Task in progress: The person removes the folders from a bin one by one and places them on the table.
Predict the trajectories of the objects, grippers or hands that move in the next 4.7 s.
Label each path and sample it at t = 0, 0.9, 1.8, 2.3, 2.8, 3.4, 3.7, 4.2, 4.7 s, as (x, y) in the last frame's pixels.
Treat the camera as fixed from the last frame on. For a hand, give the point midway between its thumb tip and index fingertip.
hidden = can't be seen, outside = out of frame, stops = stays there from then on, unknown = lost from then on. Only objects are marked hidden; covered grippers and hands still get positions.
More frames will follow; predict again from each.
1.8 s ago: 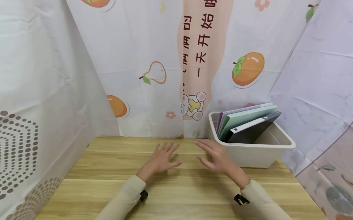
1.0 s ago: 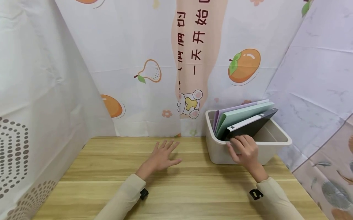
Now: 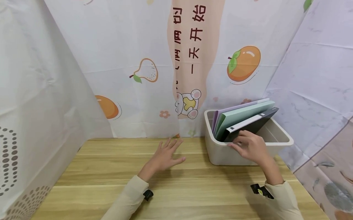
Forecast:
left hand: (183, 150) (186, 148) (218, 121) (225, 122) (226, 120) (232, 131) stops

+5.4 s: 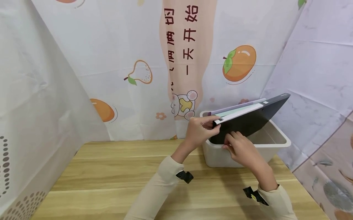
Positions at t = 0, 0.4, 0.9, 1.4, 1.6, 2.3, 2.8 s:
black folder: (248, 121) (247, 114) (249, 115) (243, 111) (241, 108) (244, 104) (247, 104)
left hand: (220, 123) (211, 122) (205, 124) (203, 124) (201, 126) (192, 129) (191, 128)

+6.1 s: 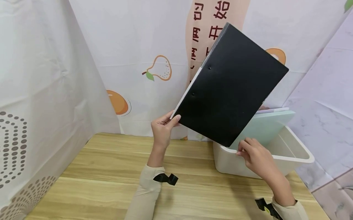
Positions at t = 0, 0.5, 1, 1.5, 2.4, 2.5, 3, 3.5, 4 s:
black folder: (227, 86) (220, 89) (217, 90) (215, 91) (213, 94) (213, 94) (216, 97) (215, 100) (210, 100)
left hand: (178, 113) (169, 111) (165, 110) (163, 110) (161, 111) (162, 111) (164, 112) (161, 112) (156, 111)

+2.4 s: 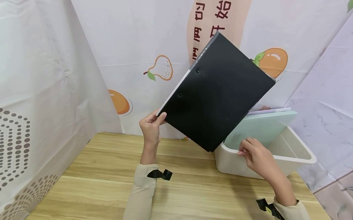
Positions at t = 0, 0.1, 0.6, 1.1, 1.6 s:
black folder: (214, 94) (214, 93) (217, 97) (216, 100) (211, 100)

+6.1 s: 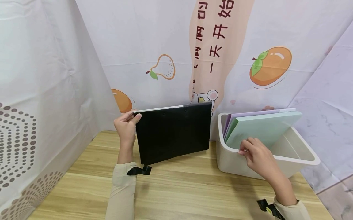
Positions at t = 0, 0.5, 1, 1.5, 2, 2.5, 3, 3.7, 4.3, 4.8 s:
black folder: (174, 133) (173, 135) (172, 137) (173, 139) (173, 141) (174, 142) (173, 143) (172, 143) (174, 145) (175, 146)
left hand: (137, 113) (137, 113) (136, 113) (137, 114) (139, 115) (140, 117) (140, 117) (140, 117) (140, 120) (141, 120)

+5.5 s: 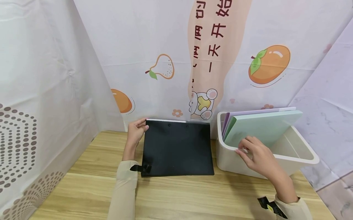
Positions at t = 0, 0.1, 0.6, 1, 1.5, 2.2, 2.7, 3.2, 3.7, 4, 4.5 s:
black folder: (178, 149) (179, 148) (182, 149) (181, 152) (181, 152) (180, 153) (179, 155) stops
left hand: (145, 123) (146, 123) (149, 123) (149, 126) (149, 128) (148, 130) (148, 131) (147, 133) stops

